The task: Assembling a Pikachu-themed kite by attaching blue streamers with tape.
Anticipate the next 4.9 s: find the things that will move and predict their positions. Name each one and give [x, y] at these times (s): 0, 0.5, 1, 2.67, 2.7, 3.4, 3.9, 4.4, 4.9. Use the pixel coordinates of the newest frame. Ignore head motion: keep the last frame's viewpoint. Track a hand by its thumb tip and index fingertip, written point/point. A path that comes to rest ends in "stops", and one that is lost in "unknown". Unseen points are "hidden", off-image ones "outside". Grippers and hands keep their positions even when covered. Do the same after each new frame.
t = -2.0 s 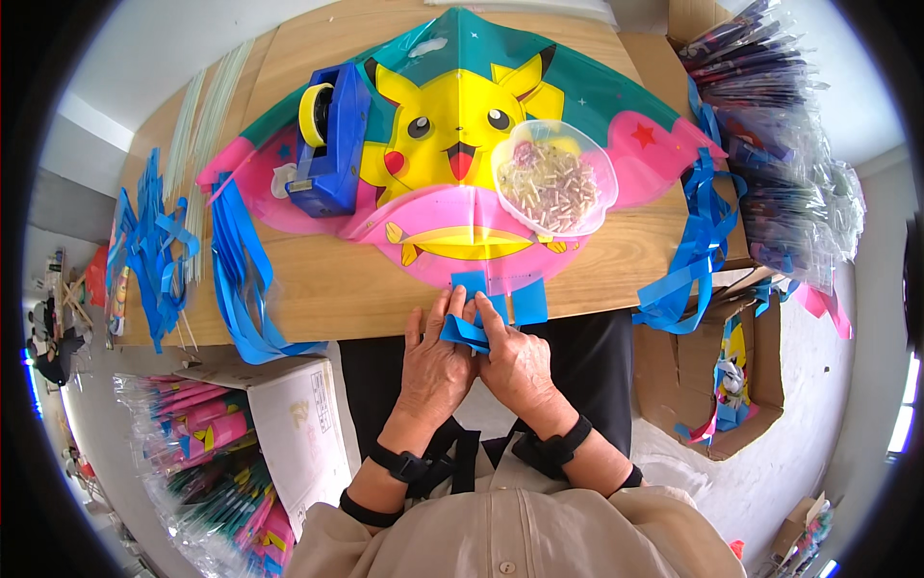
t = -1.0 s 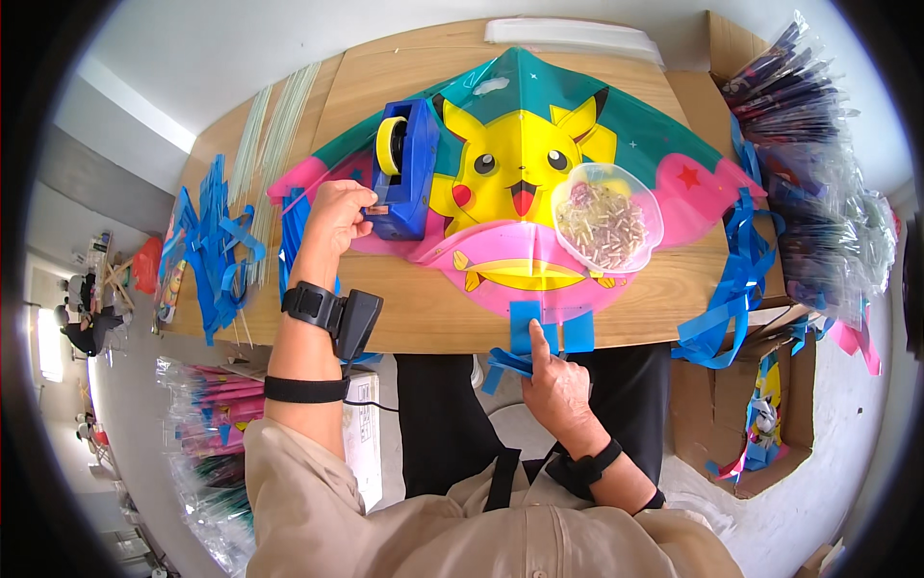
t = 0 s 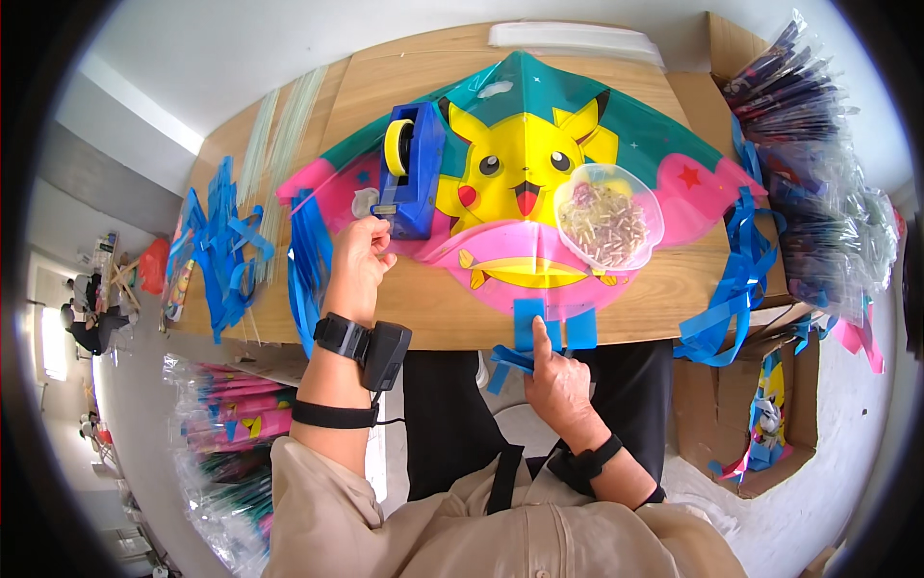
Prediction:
bunch of blue streamers: [511, 360] [510, 360] [510, 359] [541, 325] [541, 325] [590, 330] [591, 341] [592, 341] [610, 332]
single blue streamer: hidden hidden hidden hidden hidden [532, 324] [540, 327] [545, 330] [464, 337]
left hand: [382, 220]/[377, 221] [429, 260]/[428, 264] [511, 293]/[520, 299] [552, 342]/[544, 342] [547, 340]/[541, 343] [539, 335]/[537, 337] [550, 338]/[544, 341] [548, 345]/[542, 347] [460, 313]/[442, 295]
right hand: [535, 376]/[544, 317] [535, 372]/[544, 318] [534, 368]/[542, 318] [531, 353]/[564, 320] [529, 355]/[563, 320] [602, 328]/[587, 333] [558, 352]/[562, 355] [559, 351]/[562, 355] [579, 336]/[578, 347]

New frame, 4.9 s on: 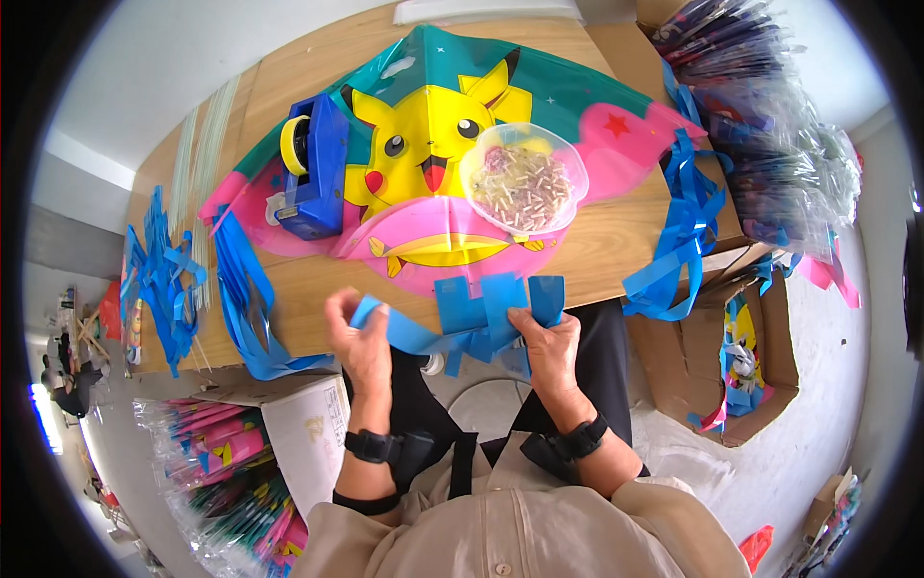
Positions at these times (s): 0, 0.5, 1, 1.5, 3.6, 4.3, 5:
bunch of blue streamers: [546, 301] [532, 290] [537, 298] [536, 298] [484, 323] [477, 328] [480, 332]
single blue streamer: [396, 328] [451, 290] [451, 290] [450, 291] [453, 297] [453, 297] hidden
left hand: [383, 305]/[361, 289] [501, 348]/[493, 302] [498, 348]/[493, 300] [500, 347]/[495, 298] [282, 221]/[282, 224] [415, 255]/[428, 258] [474, 268]/[484, 275]
right hand: [513, 310]/[514, 322] [504, 303]/[511, 312] [505, 314]/[517, 319] [505, 314]/[517, 320] [509, 349]/[508, 330] stops

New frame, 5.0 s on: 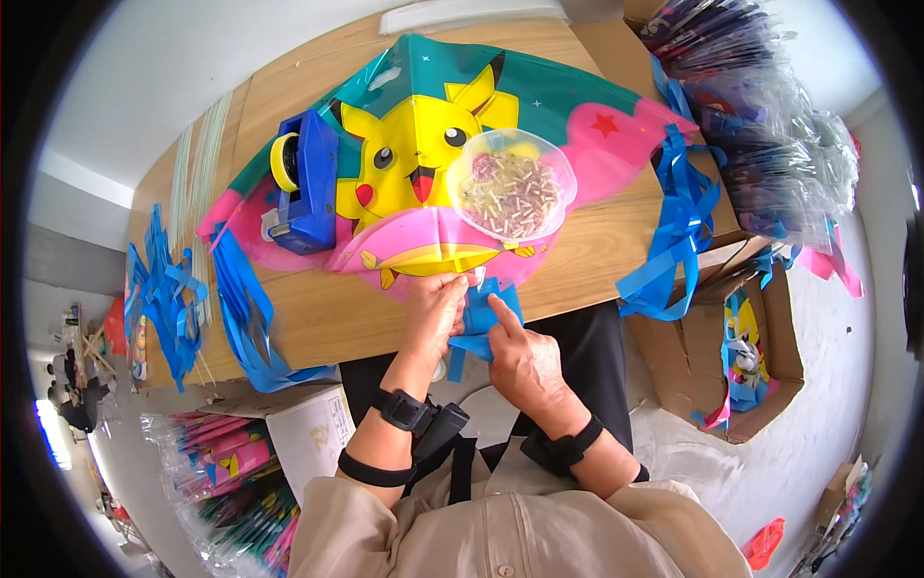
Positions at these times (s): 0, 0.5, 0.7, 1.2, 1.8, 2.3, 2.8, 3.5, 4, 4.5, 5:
clear plastic bowl of small connectors: [511, 186] [511, 186] [511, 186] [510, 185] [511, 175] [534, 165] [500, 202] stops
bunch of blue streamers: [474, 340] [474, 337] [471, 333] [523, 247] [523, 227] [540, 232] [505, 278] [448, 317] [451, 333] [499, 316] [476, 343]
left hand: [466, 276]/[476, 282] [464, 273]/[472, 266] [454, 262]/[454, 246] [446, 263]/[442, 261] [448, 292]/[447, 264] [477, 307]/[457, 267] [490, 322]/[468, 270] [452, 331]/[451, 340] [435, 335]/[435, 343] [426, 336]/[422, 346] [428, 343]/[423, 357]
right hand: [500, 350]/[501, 343] [501, 347]/[501, 334] [500, 346]/[500, 337] [518, 261]/[524, 226] [514, 248]/[518, 222] [530, 253]/[531, 223] [514, 294]/[516, 249] [451, 349]/[464, 294] [455, 337]/[448, 335] [490, 322]/[481, 325] [443, 363]/[445, 360]

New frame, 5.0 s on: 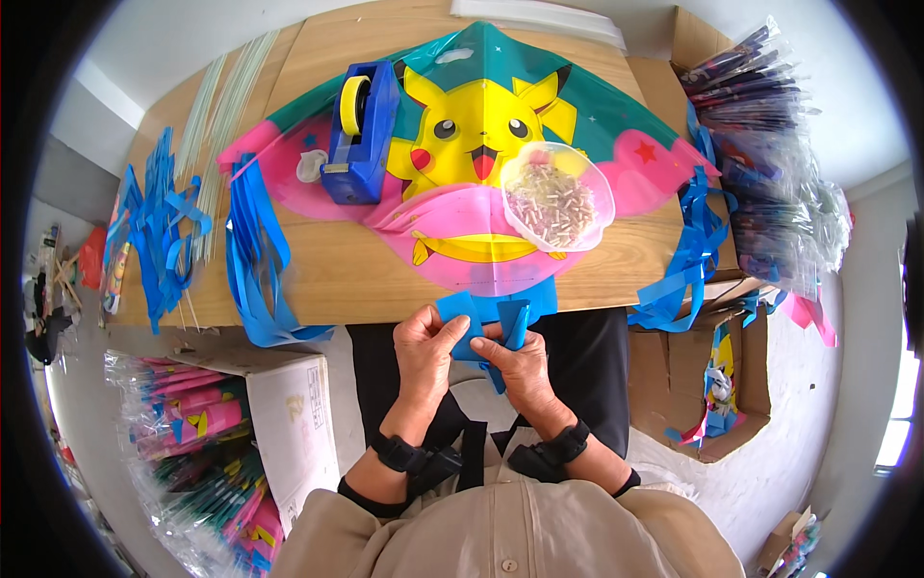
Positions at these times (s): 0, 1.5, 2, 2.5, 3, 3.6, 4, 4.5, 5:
bunch of blue streamers: [513, 324] [515, 318] [524, 323] [533, 327] [524, 332] [521, 329] [519, 327] [527, 309] [515, 301]
single blue streamer: [458, 315] [466, 323] [480, 314] [487, 322] [483, 325] [475, 326] [470, 322] [377, 322] [477, 293]
left hand: [465, 316]/[458, 329] [472, 330]/[473, 333] [486, 323]/[481, 328] [479, 335]/[480, 346] [478, 333]/[468, 347] [477, 335]/[459, 352] [475, 334]/[458, 349] [320, 275]/[291, 259] [478, 351]/[471, 305]
right hand: [476, 339]/[477, 336] [482, 339]/[489, 337] [492, 345]/[500, 341] [499, 350]/[507, 346] [489, 351]/[492, 352] [488, 343]/[487, 347] [485, 339]/[485, 343] [495, 320]/[496, 331] [484, 313]/[489, 323]

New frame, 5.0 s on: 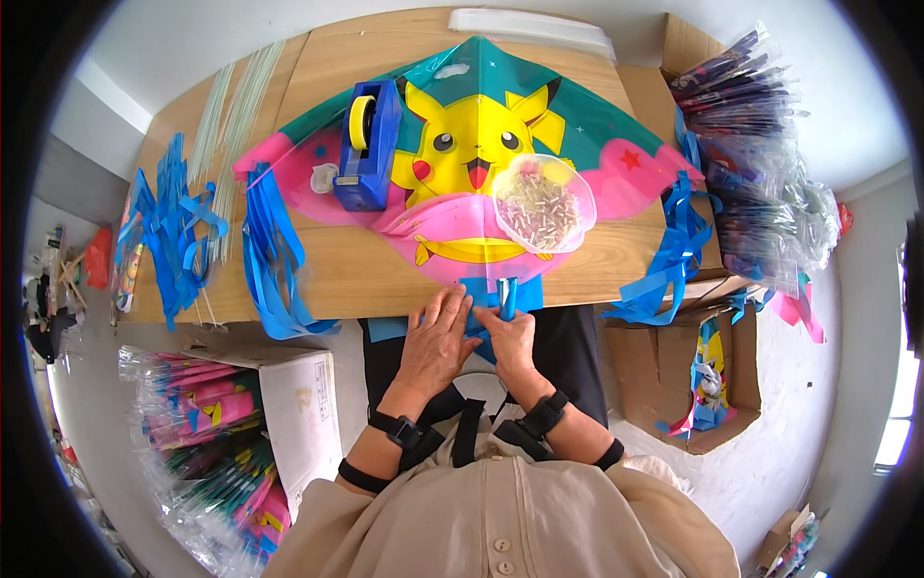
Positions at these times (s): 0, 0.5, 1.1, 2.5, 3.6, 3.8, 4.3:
bunch of blue streamers: [507, 298] [510, 302] [466, 330] [453, 328] stops
left hand: [473, 342]/[468, 301] [471, 341]/[466, 298] [460, 335]/[465, 299] [346, 168]/[346, 170] [450, 269]/[452, 272] [457, 272]/[461, 277] [457, 271]/[461, 275]
right hand: [479, 308]/[483, 317] [481, 314]/[485, 320] [488, 340]/[481, 303] [480, 338]/[478, 307] stops

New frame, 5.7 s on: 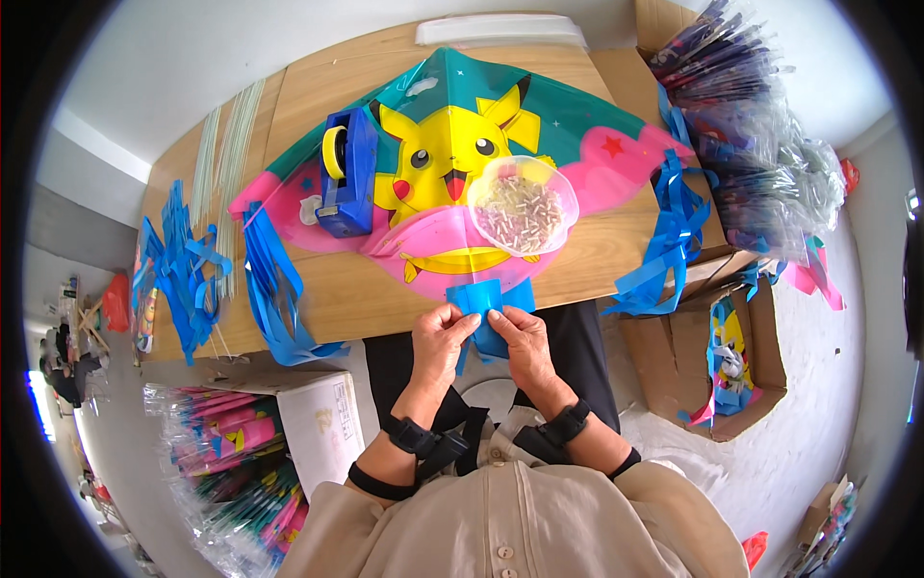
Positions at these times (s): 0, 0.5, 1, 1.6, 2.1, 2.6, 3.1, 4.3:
bunch of blue streamers: [479, 306] [526, 298] [515, 310] [532, 303] [530, 299] [532, 303] [483, 324] [468, 327]
single blue streamer: hidden [469, 305] [479, 306] [376, 302] [459, 296] stops
left hand: [477, 314]/[469, 330] [472, 314]/[461, 328] [484, 317]/[468, 332] [375, 299]/[351, 283] [496, 342]/[497, 304] [494, 343]/[498, 305] [487, 337]/[496, 312] [325, 198]/[324, 199]
right hand: [490, 315]/[485, 323] [527, 299]/[515, 308] [488, 330]/[494, 332] [504, 319]/[507, 322] [502, 313]/[504, 317] [505, 319]/[509, 321] [505, 340]/[502, 307] [497, 348]/[496, 310]

